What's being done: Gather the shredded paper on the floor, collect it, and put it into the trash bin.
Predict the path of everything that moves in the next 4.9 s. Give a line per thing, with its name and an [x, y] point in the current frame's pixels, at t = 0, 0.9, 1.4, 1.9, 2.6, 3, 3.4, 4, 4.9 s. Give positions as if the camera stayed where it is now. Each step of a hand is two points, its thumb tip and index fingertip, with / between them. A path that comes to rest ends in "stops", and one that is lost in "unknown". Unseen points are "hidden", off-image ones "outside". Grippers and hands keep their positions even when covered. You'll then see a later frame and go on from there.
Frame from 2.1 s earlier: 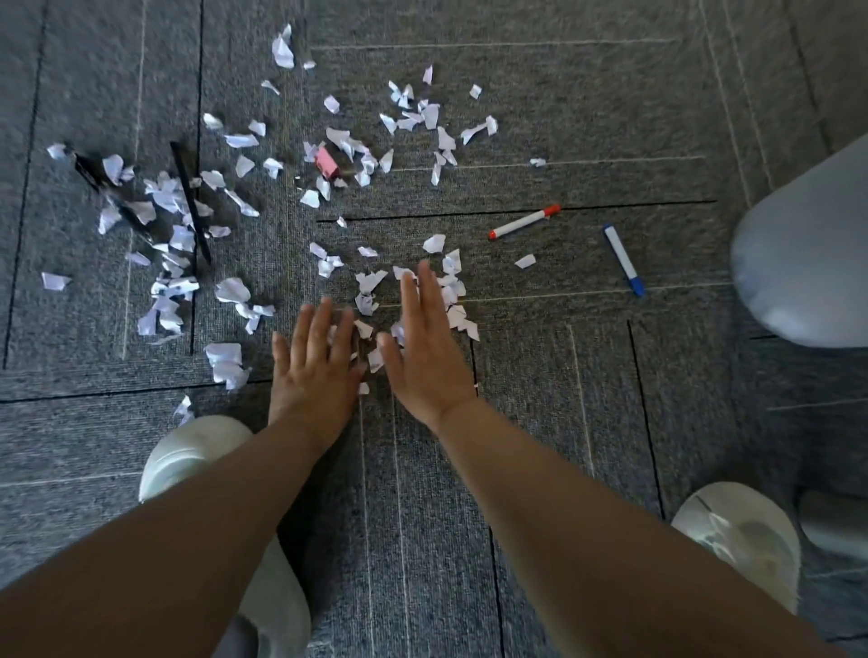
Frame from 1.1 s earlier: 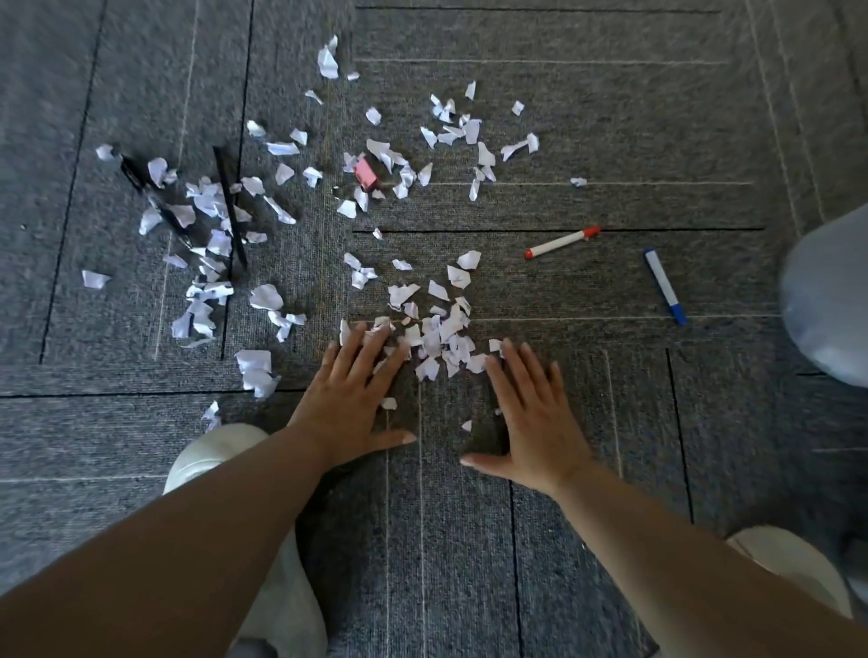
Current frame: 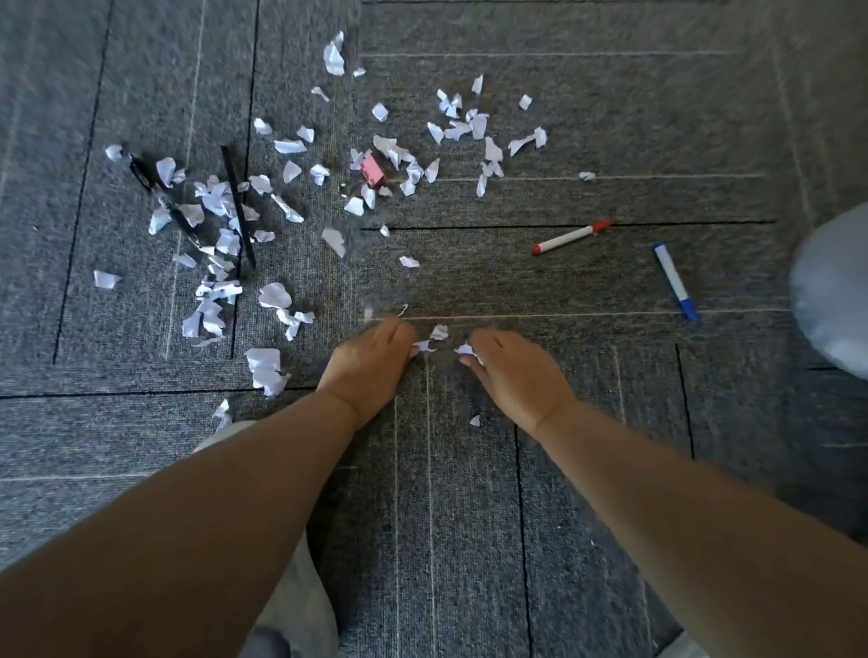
bunch of white paper scraps: [441, 347] outside outside hidden hidden hidden hidden hidden hidden
bunch of white paper scraps: [441, 142] [441, 142] [441, 142] [441, 142] [441, 142] [441, 142] [441, 142] [417, 165] [394, 204]
left hand: [408, 339]/[406, 329] outside outside unknown
right hand: [468, 367]/[478, 359] outside outside unknown

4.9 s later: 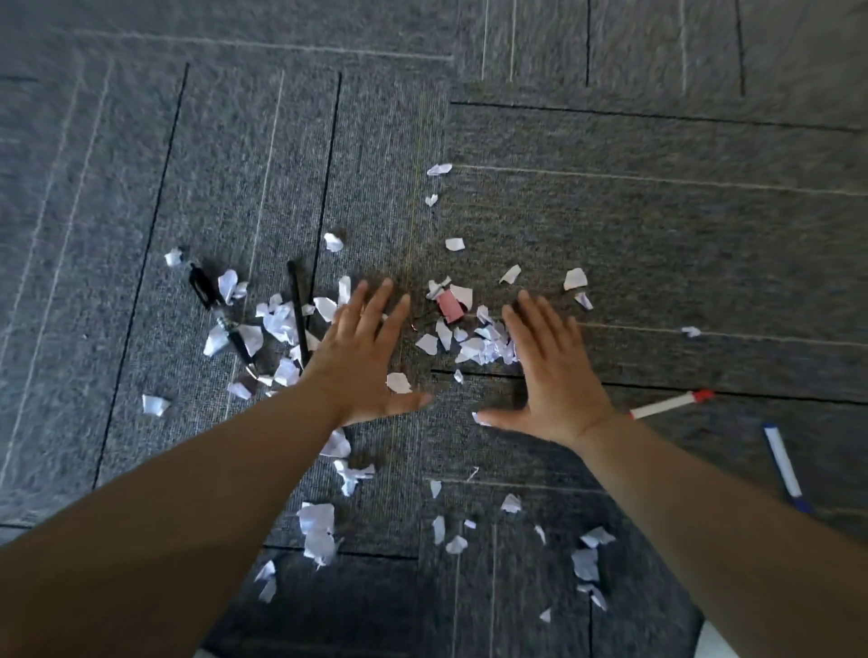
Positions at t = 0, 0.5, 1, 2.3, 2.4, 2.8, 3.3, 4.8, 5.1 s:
bunch of white paper scraps: [468, 339] [435, 334] [476, 352] hidden outside hidden hidden hidden hidden
left hand: [434, 394]/[401, 286] [415, 350]/[402, 325] [424, 345]/[413, 331] unknown
right hand: [477, 416]/[503, 306] [437, 336]/[462, 290] [517, 363]/[529, 357] unknown

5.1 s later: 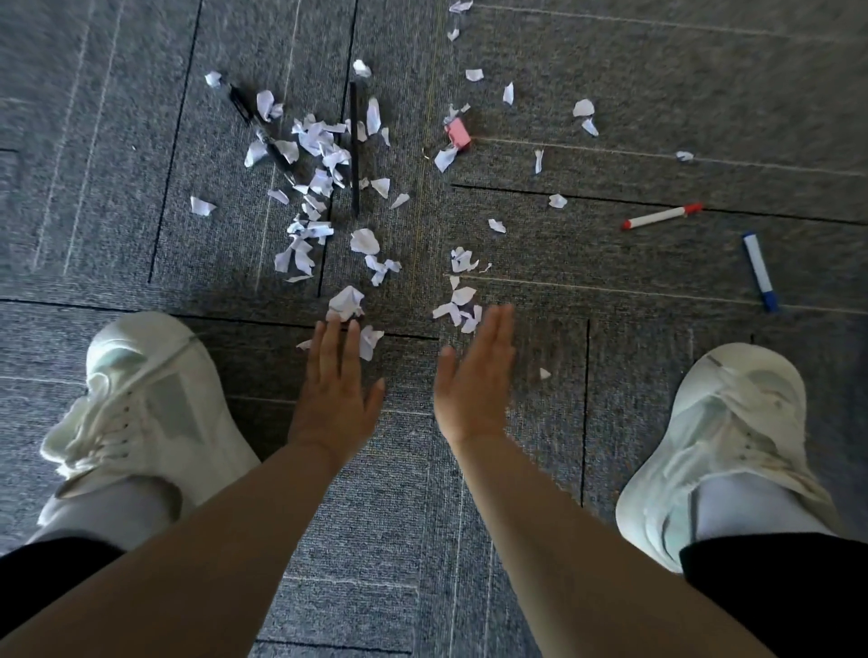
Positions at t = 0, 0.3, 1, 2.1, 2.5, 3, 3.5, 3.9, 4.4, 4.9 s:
bunch of white paper scraps: [404, 298] [404, 298] [406, 299] [410, 287] [404, 312] [548, 212] outside outside hidden hidden
left hand: [384, 374]/[348, 321] [379, 367]/[349, 313] [382, 369]/[359, 310] [390, 293]/[390, 254] [372, 321]/[358, 316] [514, 187]/[484, 185] unknown
right hand: [448, 339]/[497, 302] [516, 347]/[567, 310] [455, 389]/[513, 309] [408, 280]/[415, 213] [426, 325]/[441, 310] [623, 193]/[654, 205] outside unknown

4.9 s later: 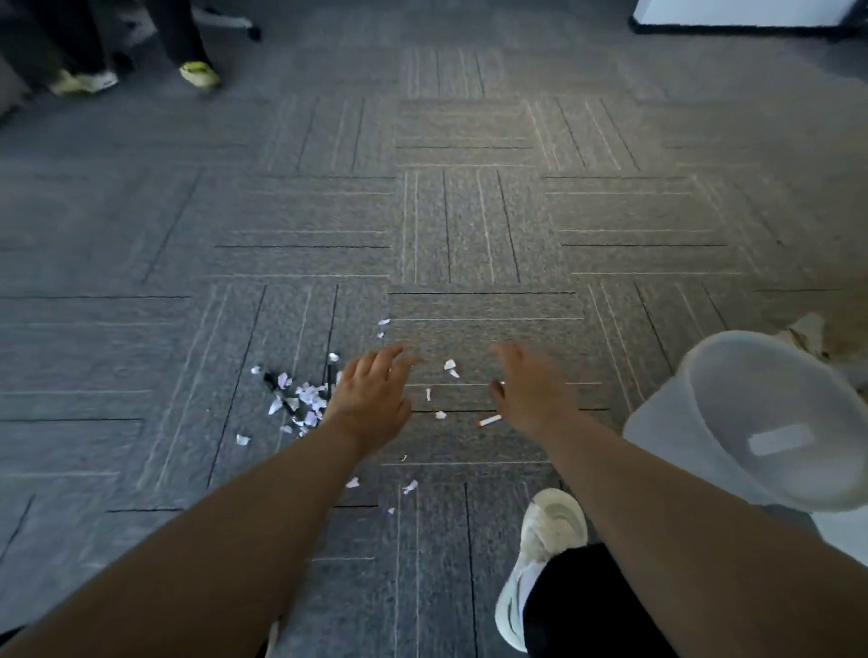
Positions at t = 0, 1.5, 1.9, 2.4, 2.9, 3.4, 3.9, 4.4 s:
bunch of white paper scraps: [308, 403] [308, 403] [308, 403] [311, 413] [316, 418] [316, 460] [325, 463] [325, 466]
left hand: [410, 394]/[411, 354] [316, 513]/[308, 473] [325, 489]/[312, 452] [319, 471]/[309, 438] [328, 438]/[310, 385] [311, 491]/[315, 448] [311, 486]/[310, 455] [300, 476]/[299, 457]
right hand: [492, 375]/[493, 341] [391, 485]/[409, 447] [387, 448]/[404, 410] [346, 456]/[349, 431] [334, 412]/[327, 385] [362, 448]/[373, 415] [338, 470]/[362, 427] [328, 487]/[324, 454]

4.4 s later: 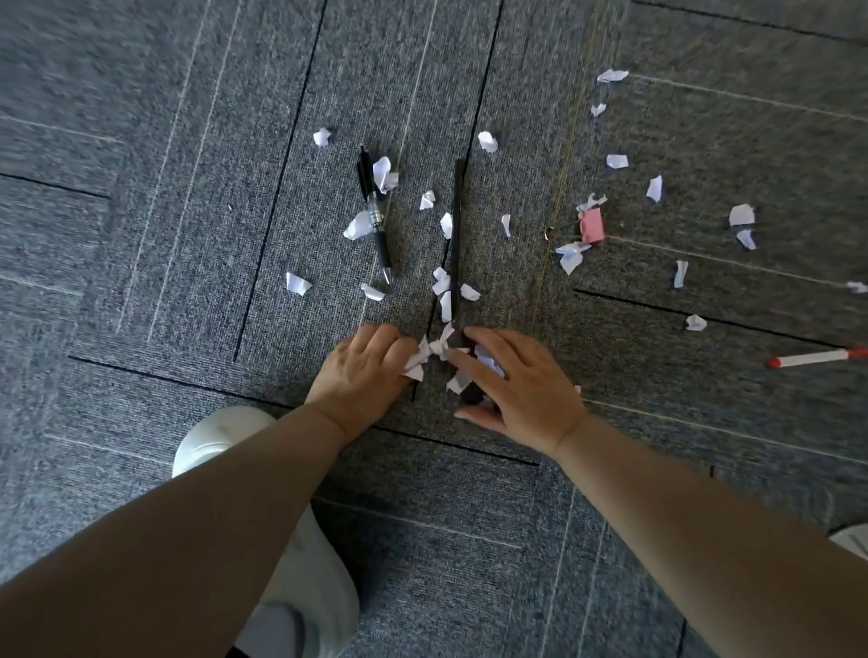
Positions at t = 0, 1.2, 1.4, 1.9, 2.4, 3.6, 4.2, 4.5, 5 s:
black pencil: [457, 239] [457, 239] [457, 239] [457, 239] [457, 239] [457, 239] [457, 239] [457, 239] [433, 205]
bunch of white paper scraps: [445, 358] outside hidden outside hidden hidden hidden hidden hidden
bunch of white paper scraps: hidden hidden hidden hidden hidden [606, 266] [597, 280] [594, 276] [551, 255]
left hand: [403, 369]/[406, 340] outside unknown
right hand: [455, 407]/[453, 345] outside unknown

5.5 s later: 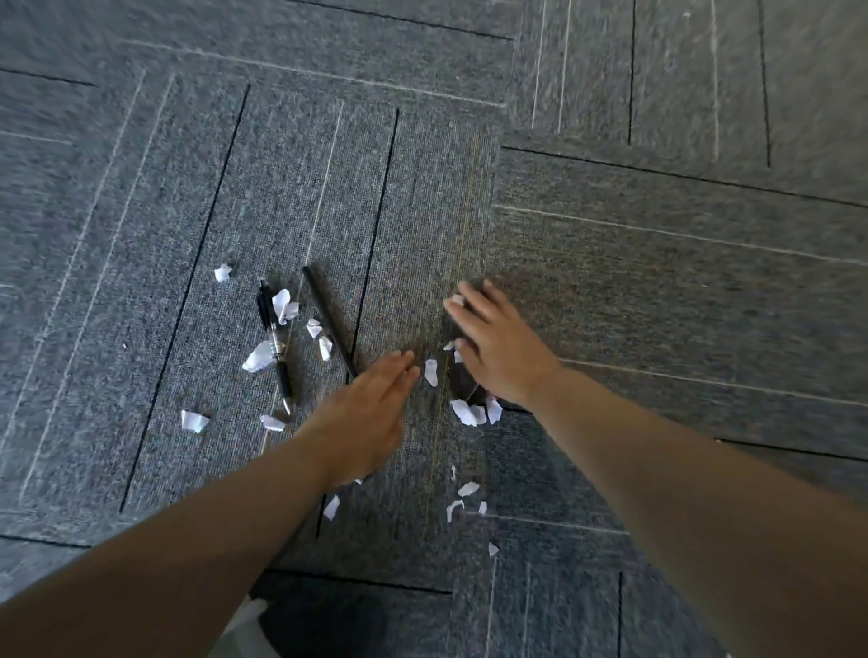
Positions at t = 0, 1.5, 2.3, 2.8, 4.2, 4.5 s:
pink binder clip: hidden [492, 416] [485, 426] [485, 426] [479, 432] [564, 409]
bunch of white paper scraps: [461, 400] [480, 460] [489, 468] [481, 477] [454, 494] [453, 492]
left hand: [410, 413]/[416, 351] [474, 496]/[473, 426] [484, 507]/[470, 438] [462, 513]/[443, 436] [412, 533]/[416, 497] [432, 546]/[429, 454]
right hand: [455, 334]/[446, 291] [495, 481]/[502, 417] [664, 510]/[679, 460] [583, 544]/[619, 495] [488, 445]/[468, 406] [538, 434]/[580, 379]

